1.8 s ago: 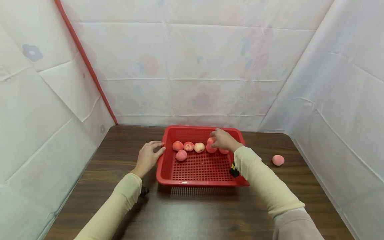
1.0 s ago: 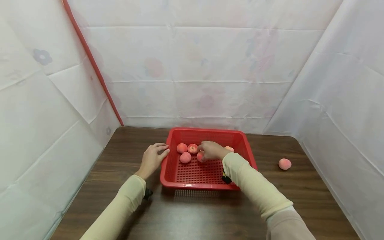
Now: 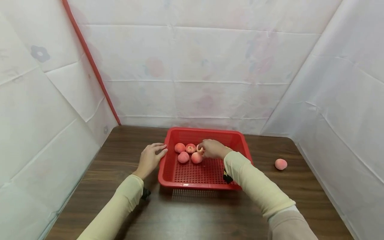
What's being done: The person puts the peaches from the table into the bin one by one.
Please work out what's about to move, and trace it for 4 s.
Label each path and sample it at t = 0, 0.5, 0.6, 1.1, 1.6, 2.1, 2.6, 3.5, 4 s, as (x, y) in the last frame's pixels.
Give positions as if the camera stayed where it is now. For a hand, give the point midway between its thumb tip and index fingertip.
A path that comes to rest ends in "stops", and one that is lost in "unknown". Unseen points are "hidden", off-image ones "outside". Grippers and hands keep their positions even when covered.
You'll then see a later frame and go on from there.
right hand: (194, 154) (201, 151) (203, 150) (212, 146) (223, 143) (234, 139) (247, 136) (270, 145) (274, 152)

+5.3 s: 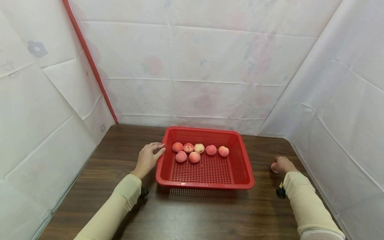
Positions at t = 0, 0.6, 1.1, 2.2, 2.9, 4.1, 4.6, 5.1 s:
pink peach: (275, 167) (276, 168) (278, 166) (274, 154) (268, 146) (256, 136) (249, 135) (240, 137)
right hand: (271, 166) (272, 168) (273, 165) (268, 152) (262, 144) (250, 135) (242, 133) (234, 135)

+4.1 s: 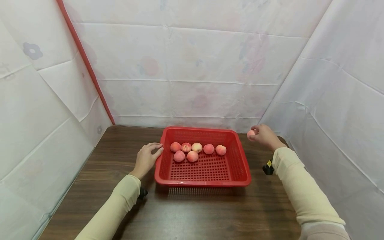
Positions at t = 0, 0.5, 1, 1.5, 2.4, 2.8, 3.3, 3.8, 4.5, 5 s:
pink peach: (251, 135) (245, 134) (236, 135) (231, 138) (220, 147) (216, 153) (213, 155) stops
right hand: (246, 133) (238, 132) (231, 134) (225, 137) (214, 147) (210, 152) (206, 154) (205, 155) (207, 155) (210, 153)

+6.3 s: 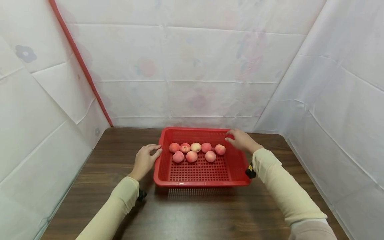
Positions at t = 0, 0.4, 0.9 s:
right hand: (221, 138) (226, 132) (231, 128)

